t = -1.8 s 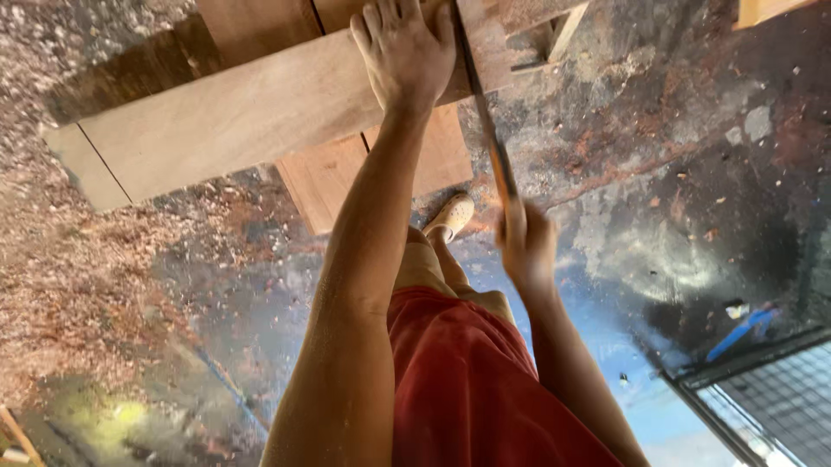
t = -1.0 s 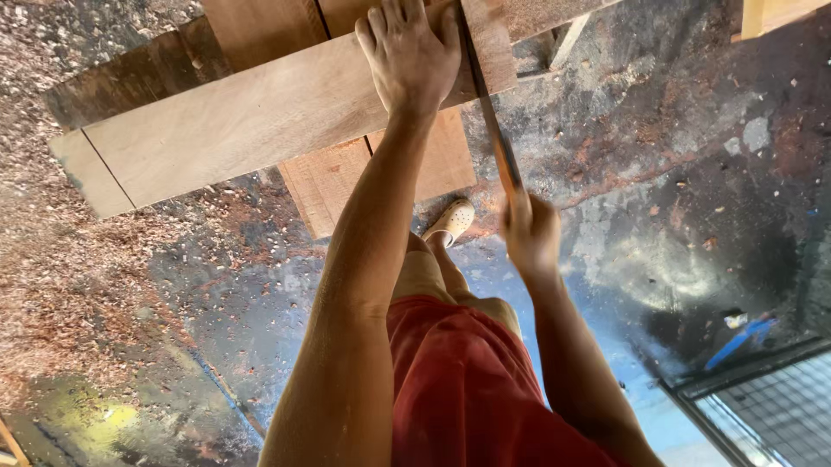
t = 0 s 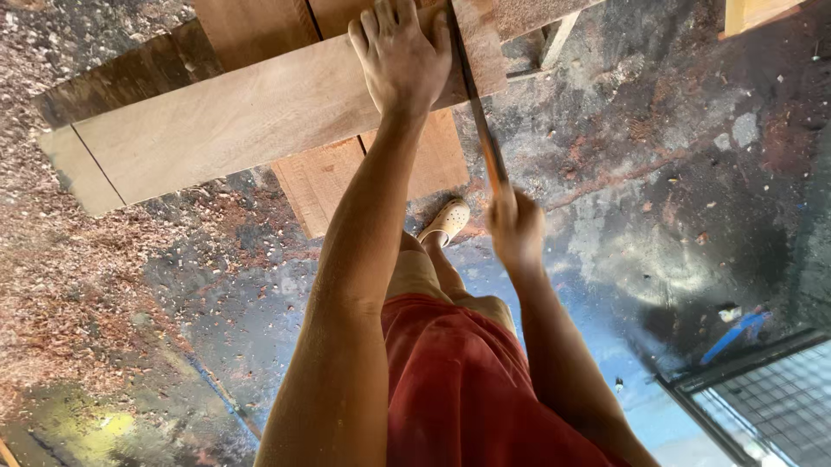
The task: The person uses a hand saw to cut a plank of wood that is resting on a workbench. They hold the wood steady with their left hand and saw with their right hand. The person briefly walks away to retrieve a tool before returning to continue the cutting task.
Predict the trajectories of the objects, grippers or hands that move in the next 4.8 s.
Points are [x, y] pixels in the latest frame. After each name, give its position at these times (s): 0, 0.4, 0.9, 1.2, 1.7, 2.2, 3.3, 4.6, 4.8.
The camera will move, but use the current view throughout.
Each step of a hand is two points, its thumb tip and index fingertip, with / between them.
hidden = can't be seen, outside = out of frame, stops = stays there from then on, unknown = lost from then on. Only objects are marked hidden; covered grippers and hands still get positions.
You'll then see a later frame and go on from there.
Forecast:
hand saw with orange handle: [482, 123] [491, 182] [487, 176] [449, 85] [485, 174] [480, 147] [471, 92] [491, 192] [468, 89]
left hand: [442, 9]/outside [431, 14]/[399, 11] [438, 18]/[416, 6] [417, 8]/[400, 8] [422, 2]/[409, 5] [423, 6]/[410, 13] outside [439, 16]/[418, 0] [419, 4]/[402, 9]
right hand: [508, 206]/[502, 233] [518, 262]/[513, 284] [515, 256]/[502, 281] [491, 163]/[480, 193] [520, 252]/[504, 280] [516, 230]/[501, 259] [501, 183]/[496, 216] [514, 286]/[515, 254] [508, 188]/[500, 222]

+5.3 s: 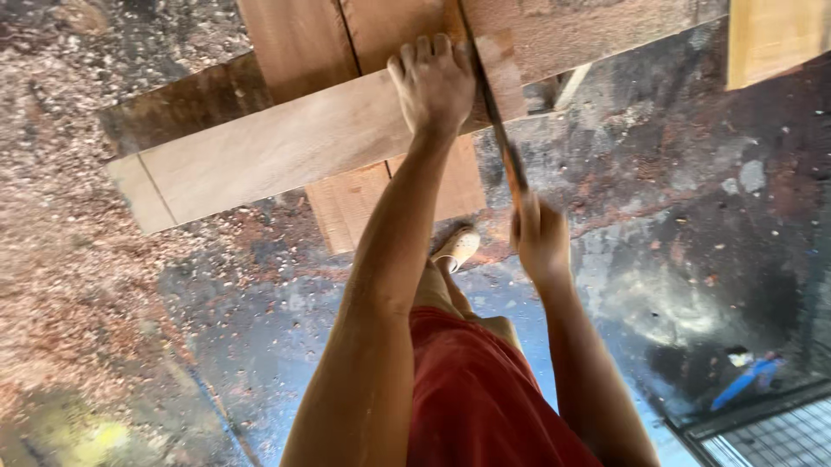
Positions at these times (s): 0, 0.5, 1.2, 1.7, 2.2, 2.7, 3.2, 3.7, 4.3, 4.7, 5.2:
hand saw with orange handle: [499, 127] [492, 136] [518, 242] [517, 250] [518, 242] [516, 240] [515, 229] [515, 237] [501, 152] [522, 236] [489, 123]
left hand: [450, 44]/[435, 47] [458, 54]/[442, 60] [452, 57]/[442, 61] [453, 58]/[439, 63] [457, 53]/[442, 55] [455, 58]/[441, 65] [452, 49]/[439, 56] [455, 57]/[441, 62] [451, 44]/[436, 50] [447, 50]/[436, 60] [447, 44]/[431, 47]
right hand: [525, 225]/[520, 244] [513, 215]/[505, 246] [541, 327]/[529, 340] [547, 321]/[531, 351] [551, 320]/[532, 348] [547, 307]/[531, 340] [542, 298]/[531, 321] [548, 315]/[531, 341] [526, 238]/[530, 243] [560, 326]/[545, 350] [516, 177]/[507, 209]

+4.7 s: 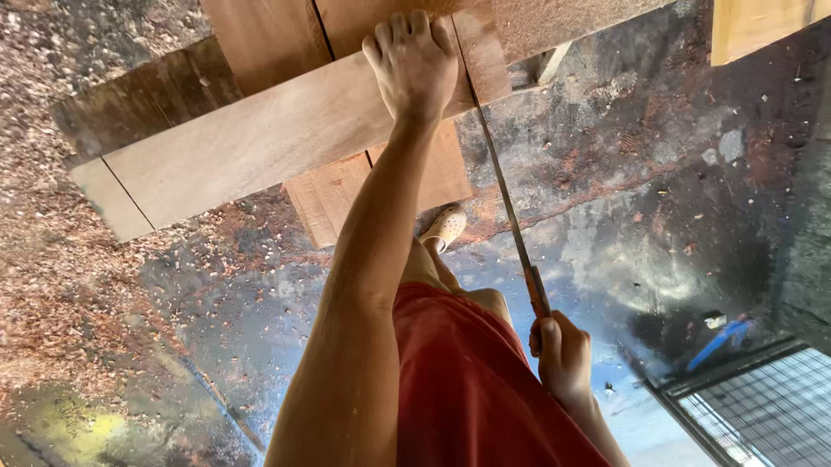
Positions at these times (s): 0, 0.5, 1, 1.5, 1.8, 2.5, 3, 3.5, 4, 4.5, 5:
hand saw with orange handle: [514, 223] [482, 106] [502, 200] [500, 202] [493, 181] [495, 187] [492, 167] [484, 146] [486, 119] [505, 196] [501, 197]
left hand: [437, 23]/[425, 34] [437, 17]/[420, 19] [439, 25]/[427, 26] [443, 28]/[429, 28] [447, 19]/[432, 11] [445, 28]/[431, 29] [451, 24]/[435, 17] [444, 35]/[431, 38] [456, 41]/[441, 41] [448, 23]/[434, 23] [443, 25]/[430, 32]
right hand: [551, 313]/[536, 336] [509, 163]/[500, 195] [524, 276]/[513, 295] [523, 278]/[510, 298] [512, 259]/[502, 276] [514, 261]/[503, 277] [510, 242]/[502, 253] [506, 226]/[496, 244] [502, 189]/[486, 211] [526, 273]/[511, 287] [528, 269]/[513, 282]

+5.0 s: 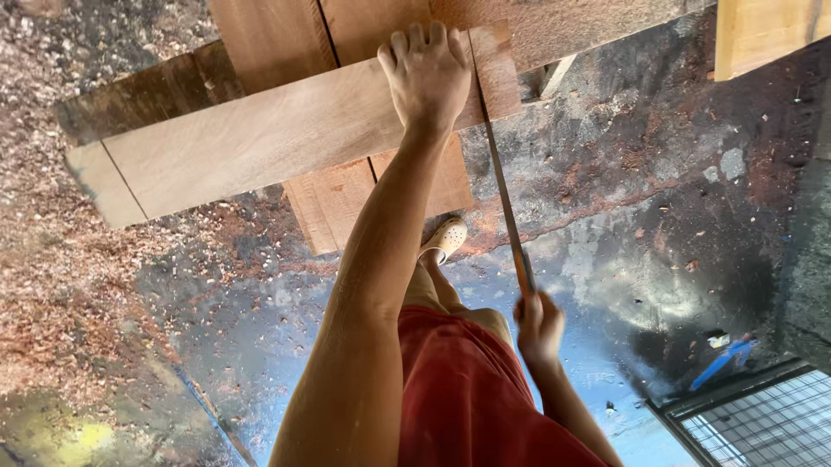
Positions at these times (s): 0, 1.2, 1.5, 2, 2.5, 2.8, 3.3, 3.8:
hand saw with orange handle: [506, 208] [494, 145] [499, 180] [500, 161] [499, 151] [508, 230] stops
right hand: [533, 282]/[516, 295] [510, 232]/[507, 249] [522, 255]/[513, 271] [516, 240]/[511, 248] [506, 231]/[511, 231] [532, 308]/[515, 321] [529, 306]/[512, 317] [530, 294]/[513, 309]

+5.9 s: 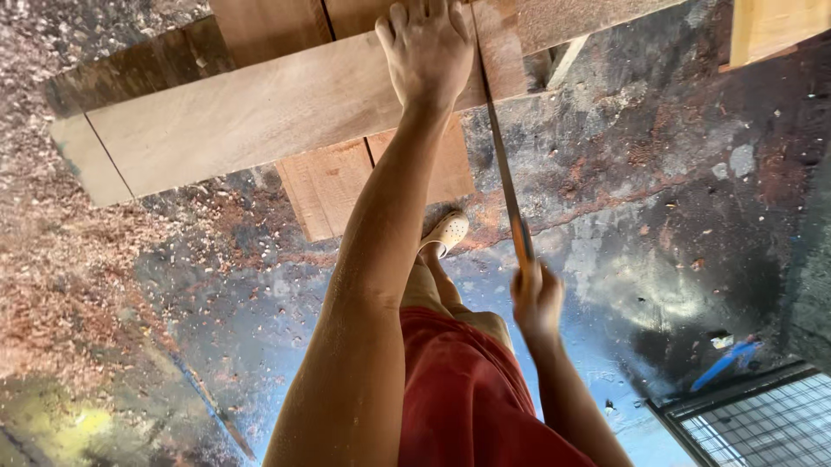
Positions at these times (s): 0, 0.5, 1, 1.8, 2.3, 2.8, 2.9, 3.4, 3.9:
hand saw with orange handle: [508, 182] [505, 159] [499, 144] [508, 199] [511, 205] [509, 200] [512, 194] [518, 209] [517, 216]
left hand: [452, 3]/outside outside [457, 5]/[440, 12] [450, 2]/[435, 10] outside/[431, 9] outside/[429, 2] outside/[428, 5] outside/[432, 9] outside
right hand: [529, 263]/[520, 283] [528, 239]/[514, 258] [513, 227]/[506, 239] [532, 281]/[517, 303] [538, 286]/[523, 305] [536, 275]/[520, 297] [534, 271]/[526, 282] [542, 290]/[534, 301] [543, 282]/[528, 302]

